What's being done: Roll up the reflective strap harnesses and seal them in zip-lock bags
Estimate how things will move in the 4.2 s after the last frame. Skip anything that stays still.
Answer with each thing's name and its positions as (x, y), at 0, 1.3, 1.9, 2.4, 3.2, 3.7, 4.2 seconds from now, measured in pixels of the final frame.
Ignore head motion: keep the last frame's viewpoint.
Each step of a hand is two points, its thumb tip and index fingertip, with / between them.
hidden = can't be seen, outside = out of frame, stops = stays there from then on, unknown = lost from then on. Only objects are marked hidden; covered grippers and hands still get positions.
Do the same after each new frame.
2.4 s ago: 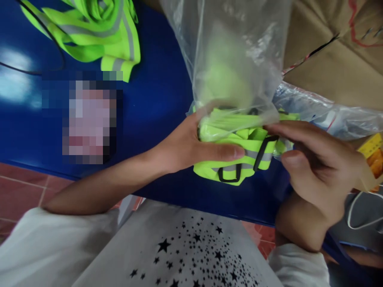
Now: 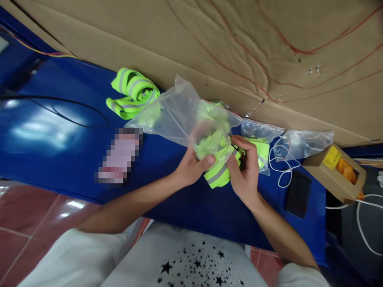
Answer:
rolled neon reflective harness with black buckles: (218, 157) (230, 187) (234, 187) (237, 187) (237, 187) (227, 191) (228, 205)
clear empty zip-lock bag: (183, 118) (199, 130) (234, 177) (195, 168) (207, 128) stops
left hand: (213, 156)/(211, 125) (193, 138)/(218, 146) (249, 211)/(250, 188) (174, 157)/(189, 156) unknown
right hand: (228, 156)/(232, 142) (231, 185)/(233, 173) (242, 184)/(248, 183) (242, 182)/(242, 185) (252, 186)/(249, 173) (236, 193)/(237, 173) (229, 220)/(233, 195)

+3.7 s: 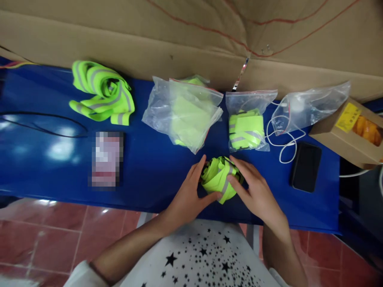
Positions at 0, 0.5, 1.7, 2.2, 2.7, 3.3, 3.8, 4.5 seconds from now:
rolled neon reflective harness with black buckles: (219, 178) (222, 192) (230, 155) (233, 165) (224, 177) (214, 197) (215, 210) (218, 221)
clear empty zip-lock bag: (181, 113) (181, 113) (180, 142) (174, 161) (178, 173) (187, 191) (188, 203) (189, 215)
zip-lock bag with folded neon harness: (190, 118) (190, 118) (191, 110) (201, 126) stops
left hand: (219, 193)/(206, 156) (212, 198)/(218, 182) (214, 167)/(228, 129) (218, 179)/(226, 138) (214, 188)/(224, 153) (214, 214)/(213, 180) (211, 219)/(209, 193) (209, 231)/(206, 210)
right hand: (230, 178)/(229, 157) (225, 205)/(226, 181) (231, 154)/(238, 137) (232, 165)/(238, 143) (224, 181)/(218, 163) (213, 203)/(208, 189) (216, 216)/(207, 208) (213, 229)/(207, 210)

